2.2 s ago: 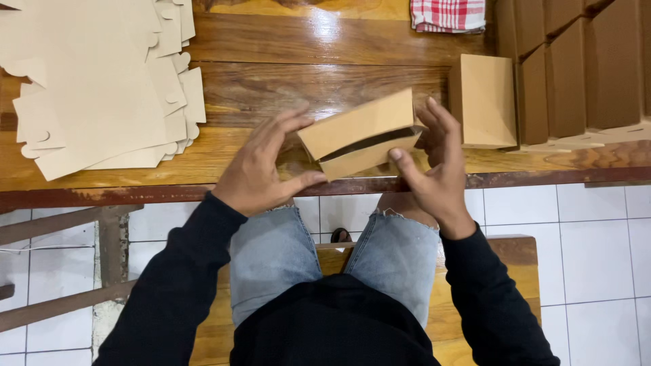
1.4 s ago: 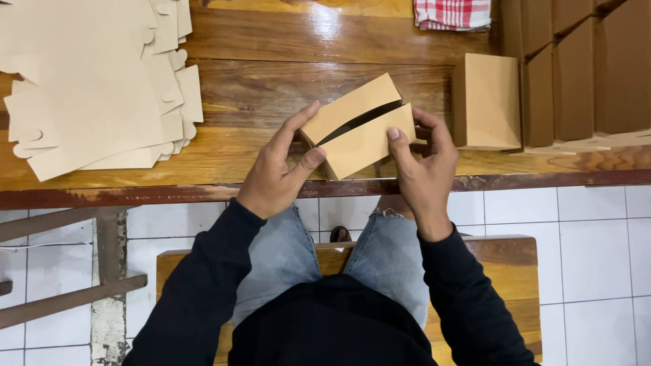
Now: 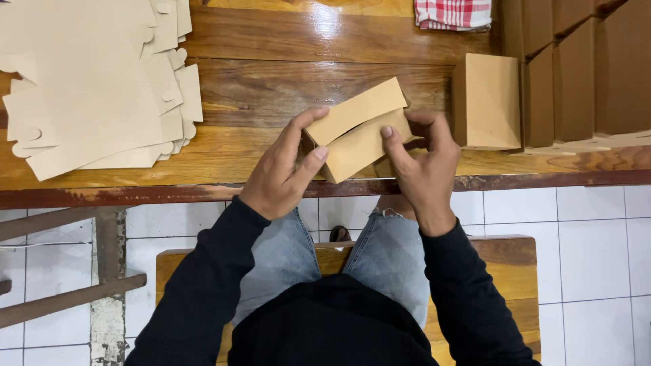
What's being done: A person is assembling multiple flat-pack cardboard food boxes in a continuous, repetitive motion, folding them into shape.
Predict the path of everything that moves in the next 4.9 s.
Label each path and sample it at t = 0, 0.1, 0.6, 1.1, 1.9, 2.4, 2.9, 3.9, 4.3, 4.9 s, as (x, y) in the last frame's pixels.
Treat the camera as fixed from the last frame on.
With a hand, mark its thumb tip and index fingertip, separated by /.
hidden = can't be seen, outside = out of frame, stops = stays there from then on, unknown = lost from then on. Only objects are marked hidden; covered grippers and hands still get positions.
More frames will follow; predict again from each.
assembled brown cardboard food box: (358, 129) (359, 129) (358, 132) (360, 133) (354, 115) (355, 120) (359, 126) stops
left hand: (324, 150)/(325, 108) (325, 150)/(325, 108) (340, 184)/(334, 109) (325, 170)/(329, 106) (335, 145)/(329, 143) (320, 143)/(305, 101) (333, 148)/(311, 99) (325, 120)/(326, 102) (328, 118)/(335, 100) (326, 131)/(306, 81)
right hand: (384, 129)/(406, 114) (388, 125)/(411, 112) (371, 189)/(418, 86) (380, 171)/(397, 103) (350, 166)/(378, 111) (374, 143)/(416, 98) (378, 151)/(420, 98) (413, 133)/(403, 104) (407, 135)/(399, 104) (386, 149)/(420, 95)

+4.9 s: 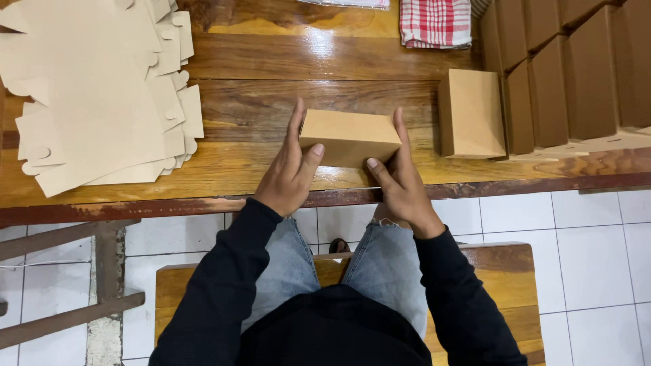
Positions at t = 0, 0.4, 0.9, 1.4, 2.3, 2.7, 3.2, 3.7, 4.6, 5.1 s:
assembled brown cardboard food box: (349, 138) (344, 144) (341, 125) (338, 127) (416, 102) (491, 106) (502, 108) (513, 107) (492, 107) (492, 107)
die-cut cardboard box blank: (87, 91) (87, 91) (87, 91) (87, 91) (87, 91) (87, 91) (87, 91) (87, 91) (87, 91) (74, 73)
left hand: (318, 143)/(298, 98) (310, 130)/(282, 87) (296, 119)/(290, 114) (305, 126)/(299, 100) (303, 133)/(284, 101) (325, 139)/(315, 116) (479, 187)/(463, 93) (501, 157)/(500, 103) (324, 126)/(315, 105) (82, 136)/(5, 127)
right hand: (376, 159)/(405, 108) (378, 155)/(398, 111) (366, 186)/(382, 137) (358, 161)/(370, 141) (402, 165)/(444, 142) (454, 148)/(500, 149) (396, 193)/(407, 185) (396, 192)/(402, 192) (386, 190)/(390, 192) (381, 181)/(386, 186)

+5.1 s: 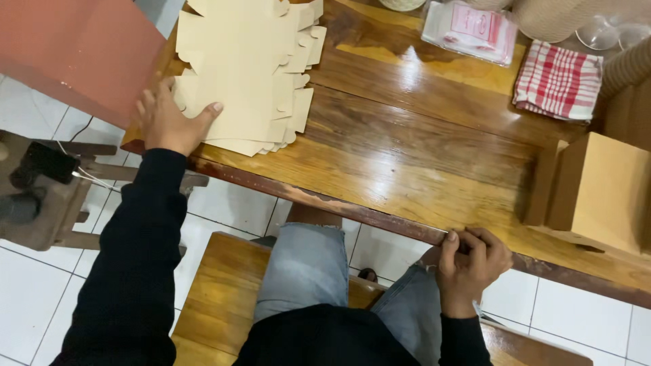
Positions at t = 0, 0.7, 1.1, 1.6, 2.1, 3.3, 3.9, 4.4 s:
die-cut cardboard box blank: (234, 56) (247, 58) (276, 86) (348, 90) (413, 161) (414, 167) stops
left hand: (218, 105)/(172, 82) (204, 90)/(168, 73) (253, 125)/(228, 82) (308, 121)/(274, 56) (361, 181)/(348, 128) (371, 152)/(358, 122) (370, 154)/(357, 122) (366, 172)/(389, 154)
right hand: (457, 229)/(459, 236) (462, 234)/(464, 239) (463, 234)/(464, 239) (464, 235)/(465, 240) (466, 237)/(471, 237) (435, 241)/(459, 237) (436, 241)/(459, 237) (437, 234)/(458, 228)

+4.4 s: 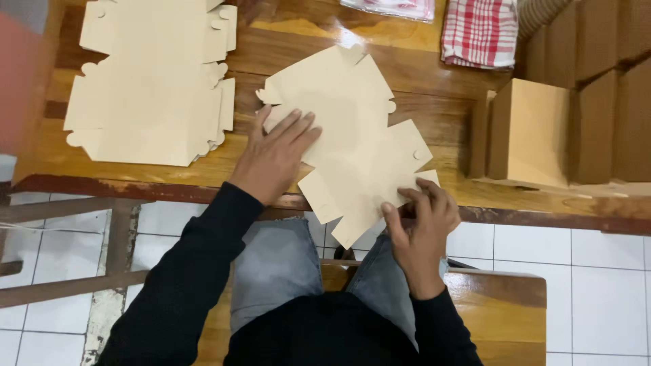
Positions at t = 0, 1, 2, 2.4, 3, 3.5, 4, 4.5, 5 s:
die-cut cardboard box blank: (346, 142) (361, 174) (359, 151) (363, 131) (364, 123) (358, 142) stops
left hand: (302, 157)/(320, 133) (345, 170)/(348, 130) (356, 157)/(354, 116) (353, 159)/(357, 127) (355, 162)/(355, 127) (348, 184)/(348, 149) (356, 109)/(349, 75) (354, 102)/(342, 64) (338, 93)/(355, 53)
right hand: (384, 205)/(402, 194) (349, 153)/(357, 118) (362, 155)/(372, 120) (354, 157)/(367, 118) (352, 171)/(366, 130) (352, 186)/(358, 148) (362, 108)/(372, 74) (364, 104)/(371, 73) (382, 98)/(374, 44)

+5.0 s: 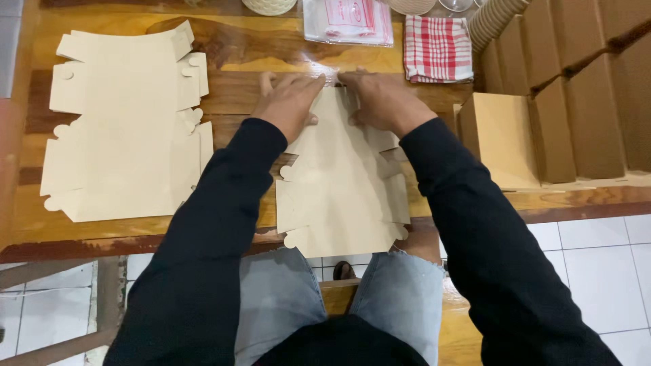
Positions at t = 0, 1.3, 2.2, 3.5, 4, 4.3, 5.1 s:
left hand: (313, 121)/(323, 83) (310, 125)/(312, 131) (329, 146)/(326, 117) (330, 146)/(303, 100) (349, 154)/(315, 100) (360, 204)/(342, 164) (358, 206)/(341, 167)
right hand: (355, 122)/(340, 73) (360, 125)/(352, 125) (348, 139)/(326, 109) (337, 138)/(372, 103) (342, 140)/(372, 91) (340, 137)/(379, 84) (344, 163)/(352, 132)

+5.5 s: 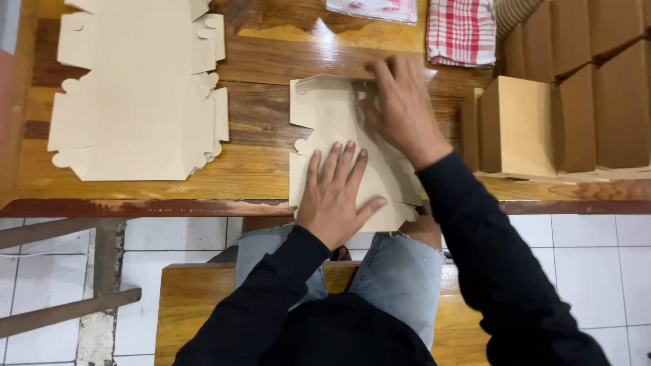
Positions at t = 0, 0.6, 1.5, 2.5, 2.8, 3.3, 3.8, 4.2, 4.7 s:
die-cut cardboard box blank: (352, 150) (351, 140) (353, 163) (355, 167) (354, 167) (354, 165) (354, 165) (354, 165) (348, 165)
left hand: (386, 199)/(363, 153) (382, 188)/(363, 142) (384, 190)/(363, 145) (351, 159)/(346, 126) (347, 166)/(341, 133) (349, 164)/(339, 127) (348, 164)/(325, 124) (348, 165)/(325, 124) (348, 208)/(301, 114)
right hand: (369, 97)/(370, 74) (369, 71)/(372, 66) (375, 139)/(378, 134) (354, 183)/(360, 173) (353, 185)/(341, 139) (349, 185)/(377, 138) (344, 190)/(384, 136) (344, 189)/(388, 133) (344, 210)/(383, 120)

